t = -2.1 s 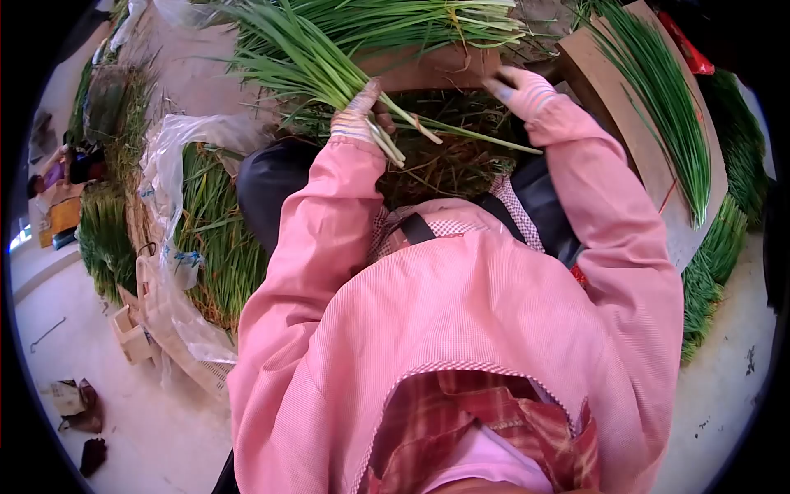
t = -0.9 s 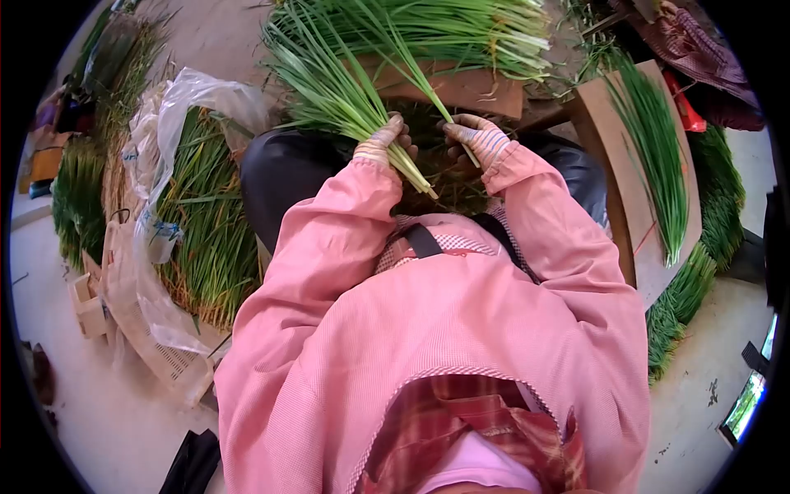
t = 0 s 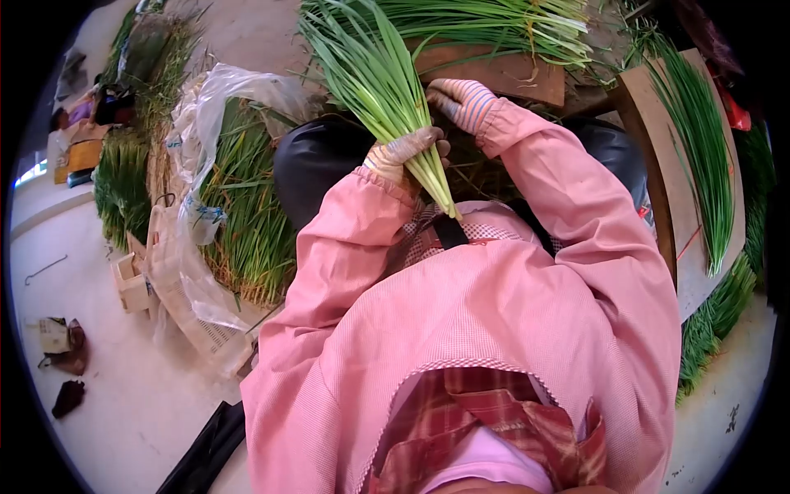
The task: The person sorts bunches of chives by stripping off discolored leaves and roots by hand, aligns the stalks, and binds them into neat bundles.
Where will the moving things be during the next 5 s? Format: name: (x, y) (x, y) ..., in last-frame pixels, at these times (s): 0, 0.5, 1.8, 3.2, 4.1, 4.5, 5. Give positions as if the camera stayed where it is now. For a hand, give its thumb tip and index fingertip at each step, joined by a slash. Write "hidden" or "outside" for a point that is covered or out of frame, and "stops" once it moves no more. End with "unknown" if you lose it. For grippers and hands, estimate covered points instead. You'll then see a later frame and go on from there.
bunch of green chives: (388, 96) (369, 44) (331, 59) (293, 11) (336, 51) (364, 65) (427, 52)
leafy chive stalk: hidden hidden hidden outside outside hidden (462, 63)
left hand: (426, 133)/(424, 123) (440, 68)/(433, 56) (378, 50)/(385, 58) (360, 6)/outside (384, 46)/(385, 39) (424, 62)/(421, 56) (479, 62)/(488, 68)
right hand: (429, 103)/(425, 94) (513, 106)/(502, 115) (605, 11)/(609, 8) (570, 19)/(570, 10) unknown

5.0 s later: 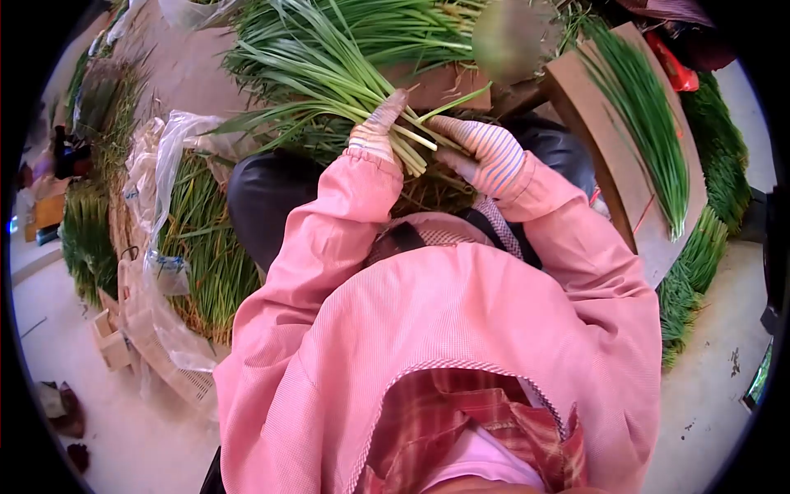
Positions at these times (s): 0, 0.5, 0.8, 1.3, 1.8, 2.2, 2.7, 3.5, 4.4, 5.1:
bunch of green chives: (343, 84) (272, 99) (272, 80) (344, 78) (153, 100) (236, 92) (304, 110) (337, 101) (231, 134) (322, 105)
leafy chive stalk: hidden hidden hidden hidden hidden outside (424, 58) (375, 72) (263, 97) (354, 81)
left hand: (392, 86)/(405, 88) (338, 78)/(338, 75) (334, 81)/(332, 83) (388, 107)/(389, 108) (215, 69)/(215, 62) (265, 86)/(275, 76) (366, 105)/(365, 109) (413, 115)/(407, 108) (254, 165)/(267, 120) (384, 137)/(379, 119)
right hand: (443, 155)/(431, 125) (433, 142)/(433, 137) (459, 155)/(469, 135) (401, 151)/(402, 149) (481, 113)/(482, 106) (486, 2)/outside (466, 63)/(462, 66) (433, 78)/(441, 74) (410, 53)/(412, 46) (369, 94)/(371, 88)

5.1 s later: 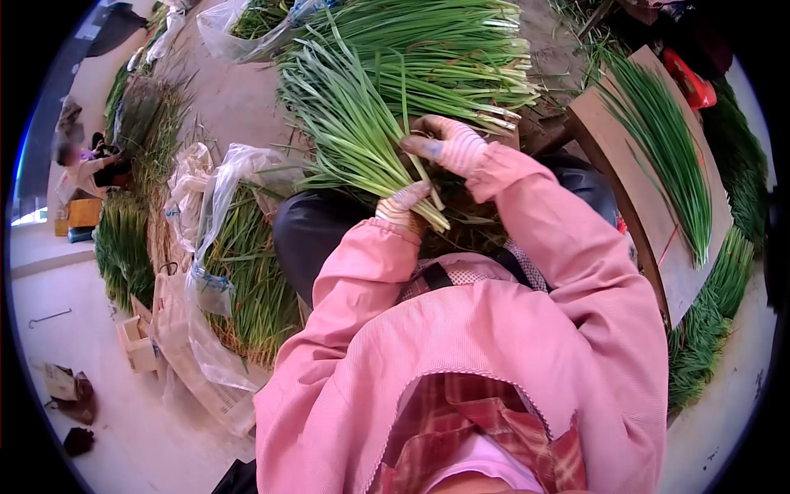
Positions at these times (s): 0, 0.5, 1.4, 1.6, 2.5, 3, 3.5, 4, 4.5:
bunch of green chives: (364, 151) (361, 149) (362, 150) (365, 147) (300, 150) (300, 153) (319, 150) (360, 126) (384, 127)
leafy chive stalk: (393, 130) (405, 157) (406, 130) hidden hidden hidden hidden hidden hidden
small tuft of chives: hidden hidden hidden hidden (446, 62) (447, 76) (459, 85) (465, 92) (421, 134)
left hand: (421, 183)/(416, 165) (402, 156)/(403, 158) (406, 156)/(407, 164) (413, 167)/(413, 167) (345, 148)/(348, 153) (359, 152)/(357, 148) (376, 152)/(371, 148) (420, 135)/(411, 130) (431, 143)/(427, 139)
right hand: (406, 143)/(408, 137) (424, 173)/(421, 162) (448, 189)/(450, 186) (429, 206)/(432, 199) (508, 84)/(509, 85) (495, 98)/(493, 103) (501, 128)/(510, 111) (494, 137)/(488, 131) (455, 195)/(450, 172)

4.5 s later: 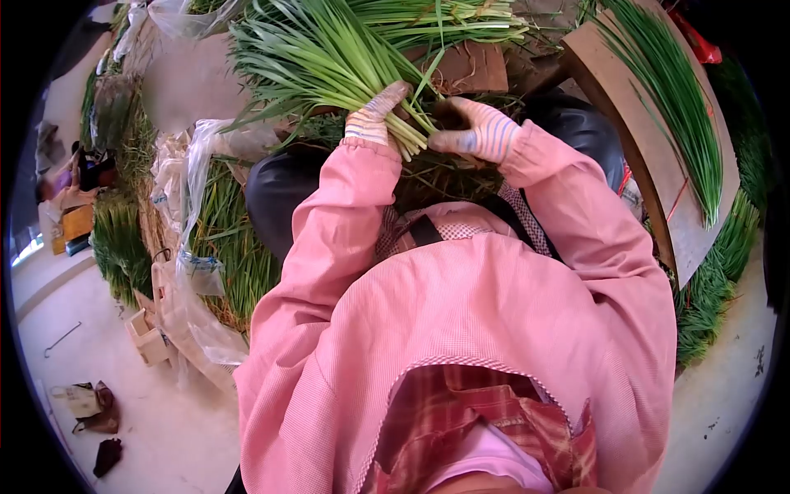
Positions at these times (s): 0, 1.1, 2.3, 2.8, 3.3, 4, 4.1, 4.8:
bunch of green chives: (346, 74) (275, 88) (228, 137) (329, 100) (329, 97) (263, 82) (265, 79) (343, 99)
small tuft of chives: hidden hidden (424, 21) (390, 79) (382, 90) (342, 76) (349, 73) (391, 101)
left hand: (401, 86)/(398, 82) (324, 69)/(329, 78) (261, 132)/(258, 109) (380, 101)/(378, 105) (384, 98)/(378, 99) (338, 66)/(338, 75) (336, 65)/(337, 73) (391, 110)/(387, 107)
right hand: (432, 142)/(426, 116) (473, 126)/(477, 77) (496, 62)/(491, 51) (457, 120)/(447, 115) (420, 114)/(415, 104) (503, 131)/(514, 114) (513, 123)/(533, 107) (428, 140)/(418, 132)

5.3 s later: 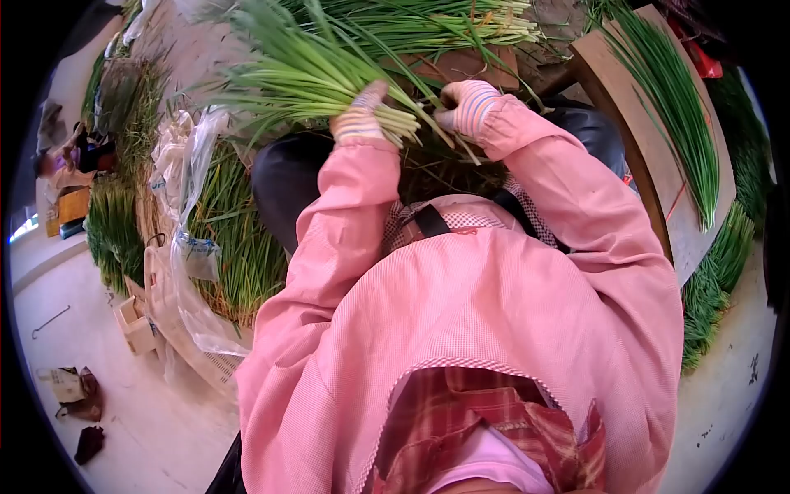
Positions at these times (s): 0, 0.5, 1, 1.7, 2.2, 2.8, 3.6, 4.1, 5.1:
bunch of green chives: (321, 82) (315, 67) (309, 75) (323, 71) (346, 70) (337, 69) (327, 91) (234, 121) (310, 45)
left hand: (379, 77)/(368, 80) (371, 65)/(372, 67) (359, 70)/(361, 71) (373, 70)/(374, 71) (400, 76)/(394, 72) (389, 74)/(386, 75) (374, 100)/(375, 102) (265, 123)/(272, 101) (379, 47)/(359, 37)
right hand: (439, 115)/(447, 105) (452, 105)/(445, 96) (524, 185)/(525, 175) (493, 164)/(496, 161) (440, 123)/(442, 126) (458, 180)/(456, 182) (434, 140)/(432, 129) (448, 156)/(450, 148) (486, 84)/(492, 43)

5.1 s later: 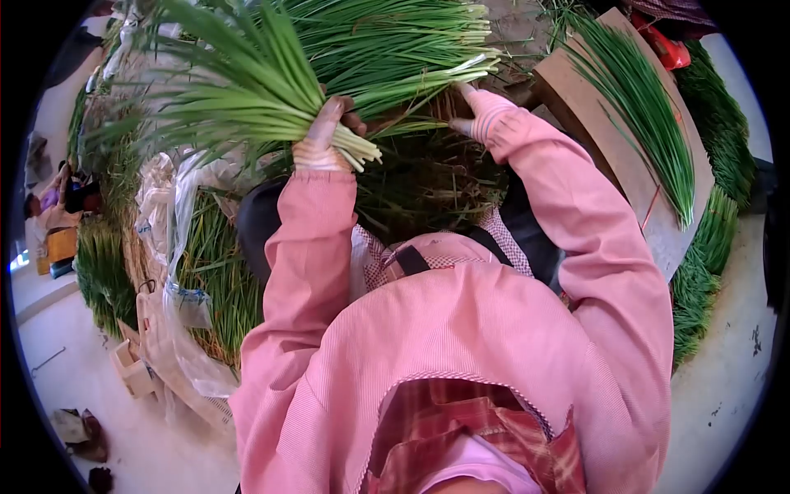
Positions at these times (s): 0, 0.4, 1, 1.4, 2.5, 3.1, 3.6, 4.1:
bunch of green chives: (278, 105) (335, 94) (301, 46) (173, 169) (281, 125) (400, 77) (622, 37) (657, 67)
left hand: (343, 103)/(324, 92) (388, 108)/(383, 106) (346, 55)/(340, 50) (202, 151)/(209, 124) (341, 136)/(339, 134) (381, 188)/(358, 159) (576, 197)/(553, 70) (678, 111)/(675, 85)
right hand: (452, 123)/(456, 79) (461, 91)/(465, 74) (476, 53)/(475, 44) outside (433, 207)/(428, 184) (355, 166)/(356, 113) (572, 89)/(591, 34) (640, 91)/(639, 65)

